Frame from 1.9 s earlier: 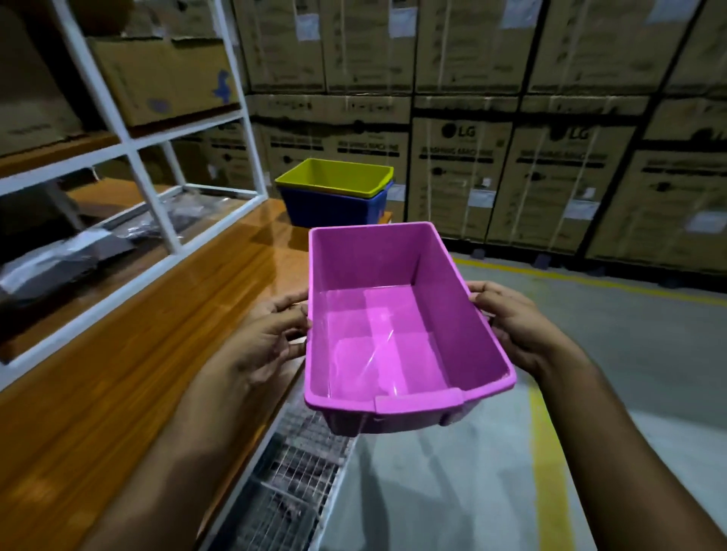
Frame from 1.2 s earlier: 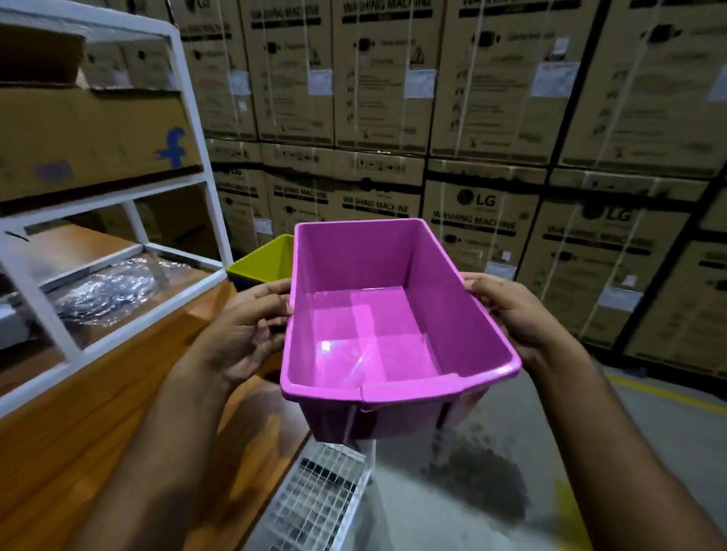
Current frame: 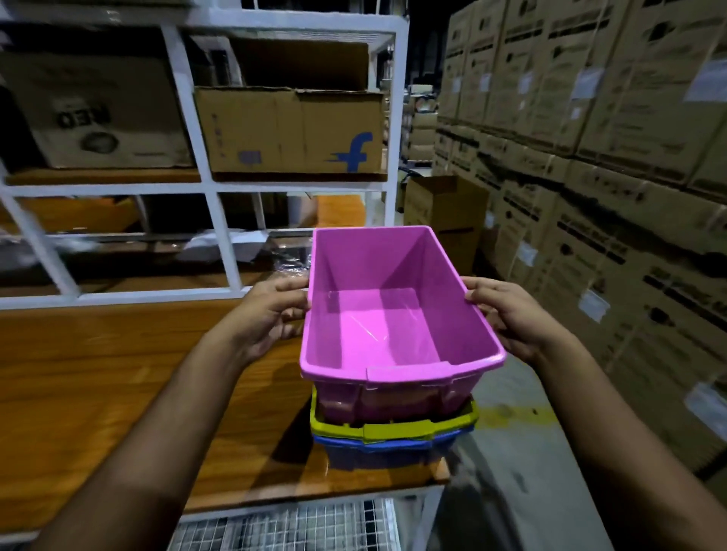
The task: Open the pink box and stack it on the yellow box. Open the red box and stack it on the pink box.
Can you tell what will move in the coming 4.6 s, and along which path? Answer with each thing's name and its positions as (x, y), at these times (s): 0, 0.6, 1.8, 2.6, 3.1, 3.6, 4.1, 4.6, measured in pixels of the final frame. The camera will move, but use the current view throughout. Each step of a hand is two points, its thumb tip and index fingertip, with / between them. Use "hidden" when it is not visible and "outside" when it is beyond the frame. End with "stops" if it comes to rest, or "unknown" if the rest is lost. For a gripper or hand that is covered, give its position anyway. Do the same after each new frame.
pink plastic bin: (390, 320) (389, 349) (367, 359) hidden hidden hidden hidden hidden
left hand: (311, 308)/(326, 285) (316, 352)/(322, 329) (259, 360)/(260, 340) outside outside outside outside outside
right hand: (470, 301)/(450, 286) (457, 341)/(444, 334) (355, 347)/(349, 332) outside outside outside outside outside

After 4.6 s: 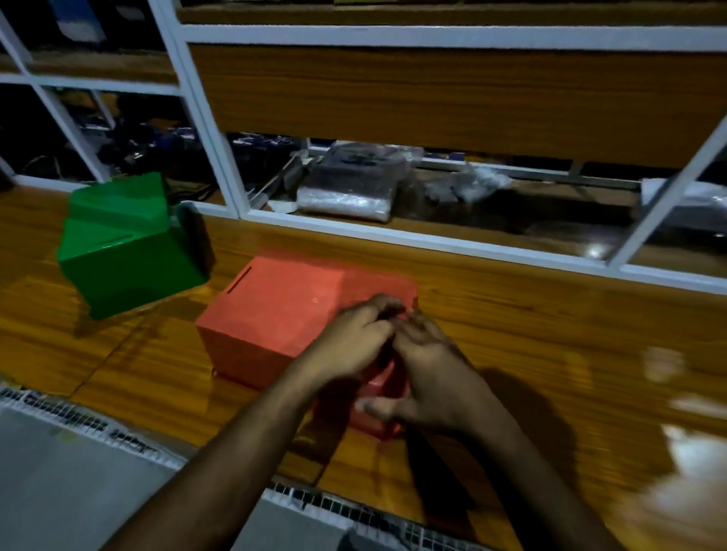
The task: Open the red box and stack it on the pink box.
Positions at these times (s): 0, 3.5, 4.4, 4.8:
red plastic bin: (309, 335) (336, 320) (415, 309) (419, 315)
left hand: (391, 329)/(405, 307) (393, 328)/(397, 288) (419, 274)/(412, 269) (397, 267)/(390, 254)
right hand: (362, 402)/(380, 320) (400, 349)/(406, 332) (426, 261)/(439, 239) (460, 276)/(452, 267)

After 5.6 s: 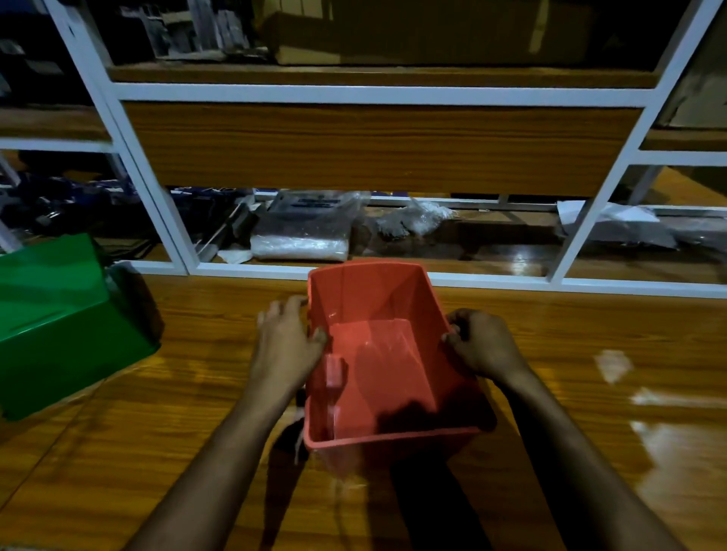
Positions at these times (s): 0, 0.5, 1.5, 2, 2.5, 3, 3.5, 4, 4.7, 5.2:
red plastic bin: (386, 366) (366, 411) (398, 362) (404, 376) (534, 450) outside outside outside outside outside
left hand: (321, 331)/(305, 302) (395, 334)/(397, 322) (333, 332)/(327, 330) (327, 350)/(343, 330) (457, 382)/(476, 358) outside outside outside outside outside
right hand: (447, 335)/(442, 326) (404, 335)/(402, 326) (454, 331)/(461, 321) (475, 355)/(463, 346) (655, 482)/(641, 454) outside outside unknown

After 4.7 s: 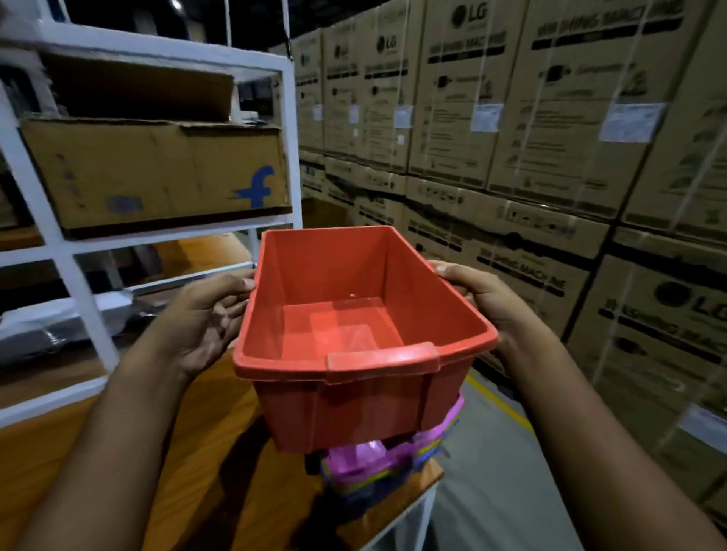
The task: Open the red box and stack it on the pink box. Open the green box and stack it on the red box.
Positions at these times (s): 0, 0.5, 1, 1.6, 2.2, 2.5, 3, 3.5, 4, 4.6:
red plastic bin: (354, 335) (358, 333) (360, 354) (358, 383) (364, 383) (359, 388) (359, 388) hidden hidden hidden
left hand: (253, 289)/(272, 274) (276, 315)/(285, 300) (298, 360)/(295, 341) (296, 390)/(299, 373) (297, 396)/(294, 381) (316, 411)/(309, 392) outside unknown
right hand: (436, 274)/(415, 269) (407, 279)/(388, 276) (410, 310)/(396, 302) (409, 342)/(399, 333) (416, 332)/(407, 328) (409, 366)/(391, 357) outside unknown

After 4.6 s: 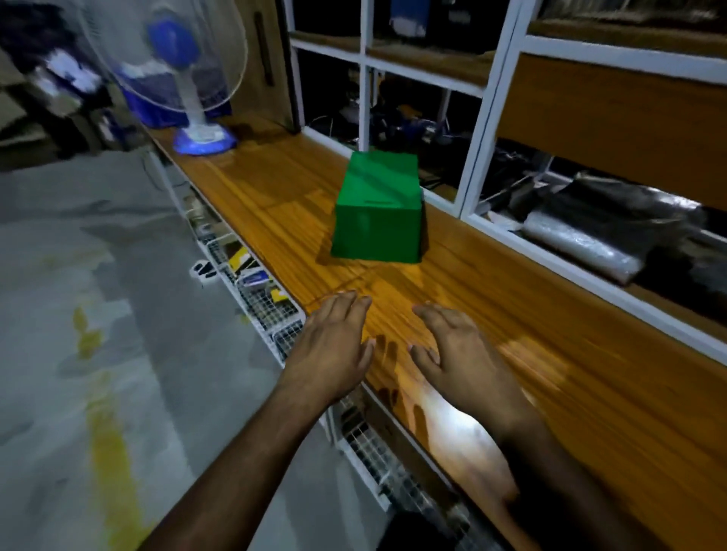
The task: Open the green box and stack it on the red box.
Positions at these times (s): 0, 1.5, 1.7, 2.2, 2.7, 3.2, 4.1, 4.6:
green plastic bin: (379, 207) (414, 237) (434, 262) (459, 304) (474, 302) (484, 318) (467, 279) (480, 276)
left hand: (374, 332)/(367, 287) (371, 219)/(382, 218) (386, 238)/(395, 237) (425, 260)/(432, 240) (448, 250)/(452, 246) (444, 282)/(457, 268) (467, 239)/(472, 229) (438, 221)/(463, 198)
right hand: (408, 342)/(414, 302) (381, 244)/(395, 238) (390, 264)/(409, 262) (494, 304)/(503, 306) (506, 263)/(499, 264) (502, 278)/(513, 272) (491, 212)/(497, 213) (499, 266)/(520, 261)

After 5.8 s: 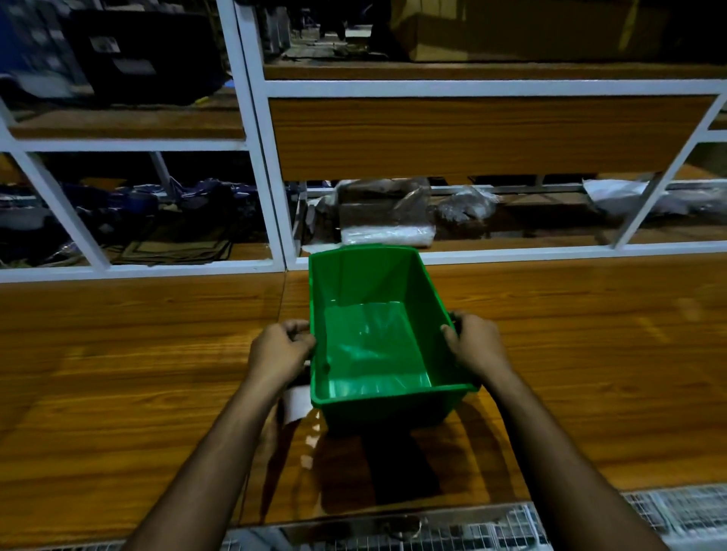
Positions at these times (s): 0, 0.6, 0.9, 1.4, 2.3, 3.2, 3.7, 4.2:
green plastic bin: (381, 339) (359, 419) (365, 413) (382, 358) (398, 363) outside outside outside
left hand: (313, 336)/(313, 323) (388, 331)/(396, 317) (371, 320)/(367, 318) (310, 317)/(306, 321) (325, 334)/(337, 314) outside outside outside
right hand: (444, 325)/(442, 315) (403, 339)/(396, 328) (412, 332)/(408, 314) (441, 329)/(436, 309) (470, 341)/(458, 340) outside outside outside

